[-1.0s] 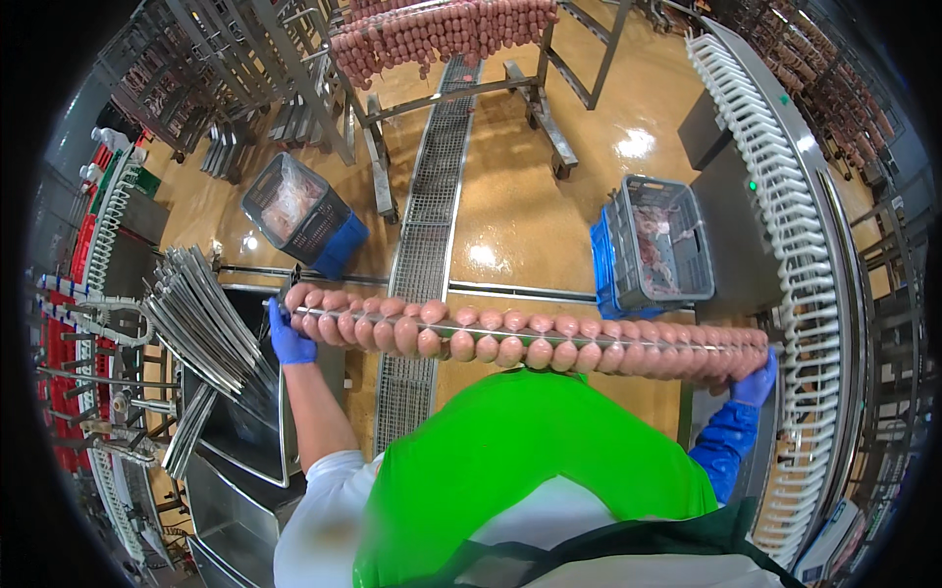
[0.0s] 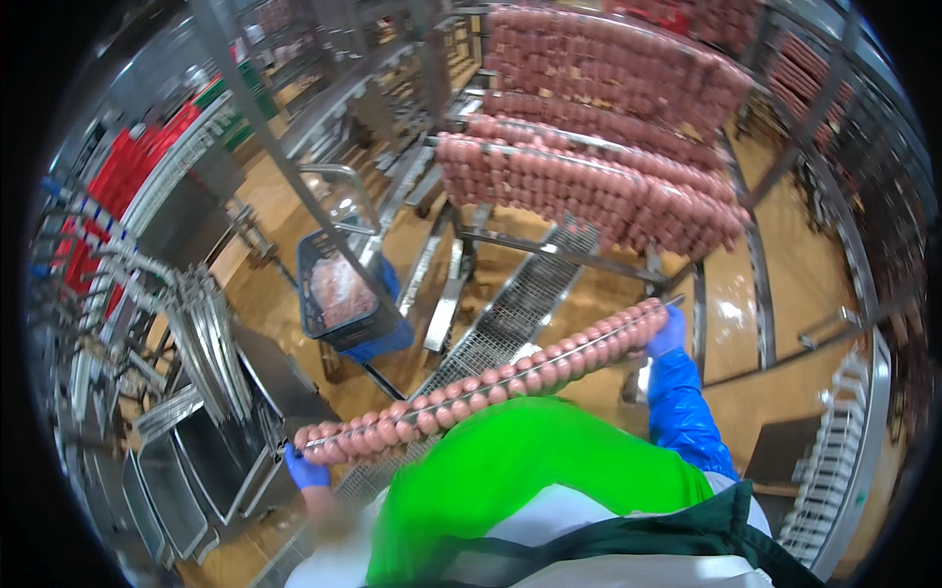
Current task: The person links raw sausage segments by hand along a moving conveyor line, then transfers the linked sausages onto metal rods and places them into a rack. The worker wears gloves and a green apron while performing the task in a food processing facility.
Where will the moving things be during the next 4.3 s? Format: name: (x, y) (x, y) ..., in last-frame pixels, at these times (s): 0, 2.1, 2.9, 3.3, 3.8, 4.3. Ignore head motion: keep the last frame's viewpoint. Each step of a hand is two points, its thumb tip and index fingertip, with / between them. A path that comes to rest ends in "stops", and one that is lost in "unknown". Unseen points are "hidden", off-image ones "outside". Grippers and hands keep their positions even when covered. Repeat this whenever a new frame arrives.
metal rod loaded with linked sausages: (486, 390) (641, 81) stops
left hand: (287, 441)/(302, 445) (452, 41)/(438, 36) (558, 54)/(561, 41) (671, 90)/(664, 94) (673, 86)/(670, 96) (676, 84)/(676, 95)
right hand: (667, 304)/(658, 307) (782, 126)/(776, 117) (739, 190)/(745, 180) (680, 153)/(676, 143) (649, 110)/(649, 109) (659, 115)/(664, 116)

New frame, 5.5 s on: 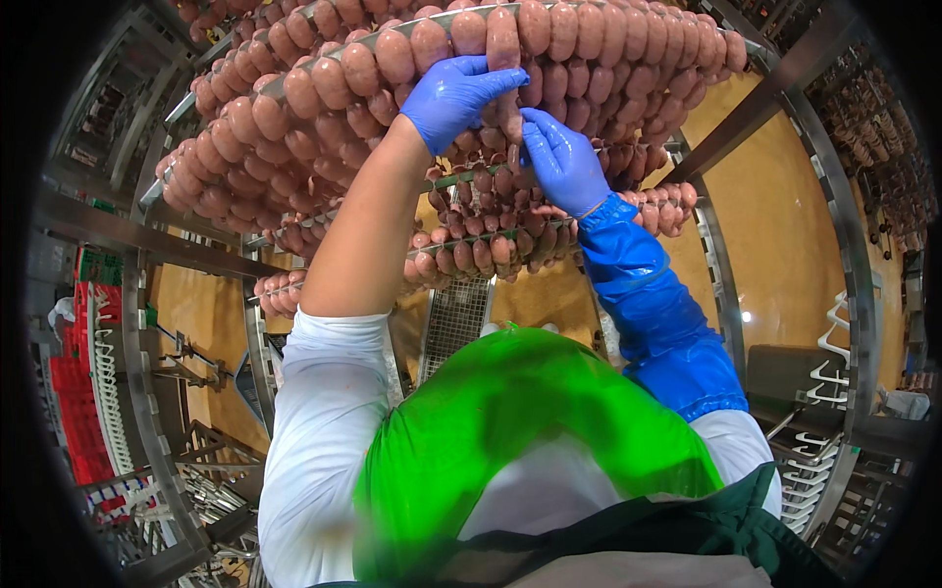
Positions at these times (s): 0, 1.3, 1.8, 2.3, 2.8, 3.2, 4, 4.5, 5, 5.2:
left hand: (518, 73)/(526, 81) (528, 76)/(527, 85) (521, 67)/(517, 73) (531, 75)/(530, 72) (528, 66)/(512, 70) (447, 249)/(442, 241) (554, 340)/(557, 329) (616, 419)/(617, 407) (629, 417)/(631, 406) (664, 545)/(665, 537)
right hand: (529, 126)/(523, 114) (539, 163)/(526, 153) (553, 159)/(523, 144) (542, 147)/(535, 137) (548, 159)/(514, 136) (564, 201)/(538, 173) (613, 377)/(611, 361) (627, 553)/(636, 546) (546, 564)/(548, 560) (467, 553)/(466, 550)

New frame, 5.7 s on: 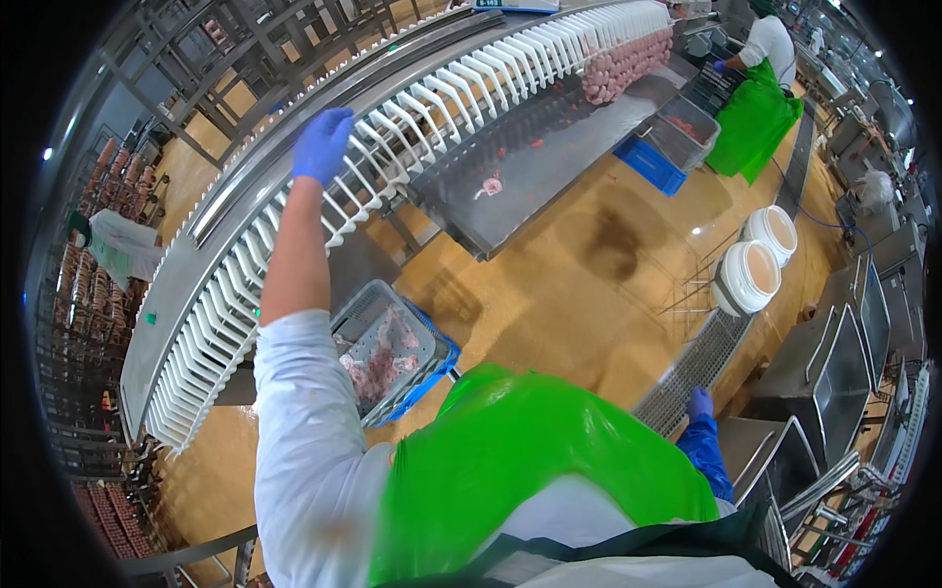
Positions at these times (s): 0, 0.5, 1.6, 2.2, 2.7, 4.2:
long bare metal rod: (302, 135) (319, 112) (554, 169) (527, 164) (528, 158) hidden
left hand: (350, 123)/(349, 115) (348, 124)/(327, 102) (521, 194)/(512, 185) (495, 217)/(484, 211) (510, 204)/(501, 193) (578, 111)/(567, 112)
right hand: (687, 395)/(691, 391) (669, 320)/(669, 321) (693, 264)/(691, 267) (603, 88)/(600, 82) (611, 69)/(610, 74) (704, 164)/(704, 169)

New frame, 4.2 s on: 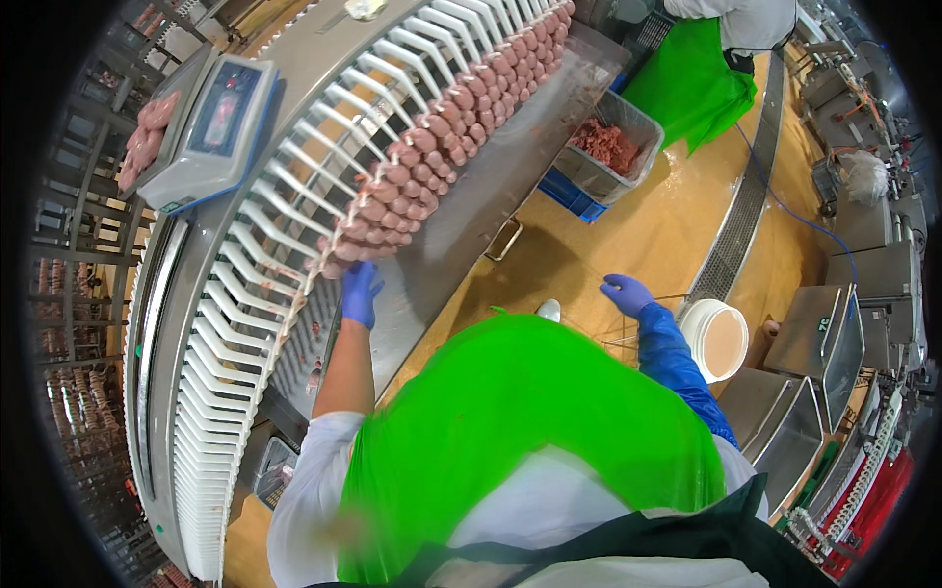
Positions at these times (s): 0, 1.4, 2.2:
looped chain of raw sausages: (442, 147) (483, 111) (492, 109)
left hand: (370, 267)/(364, 255) (471, 127)/(472, 128) (614, 68)/(609, 58)
right hand: (601, 287)/(605, 279) (607, 55)/(601, 51) (581, 105)/(561, 89)

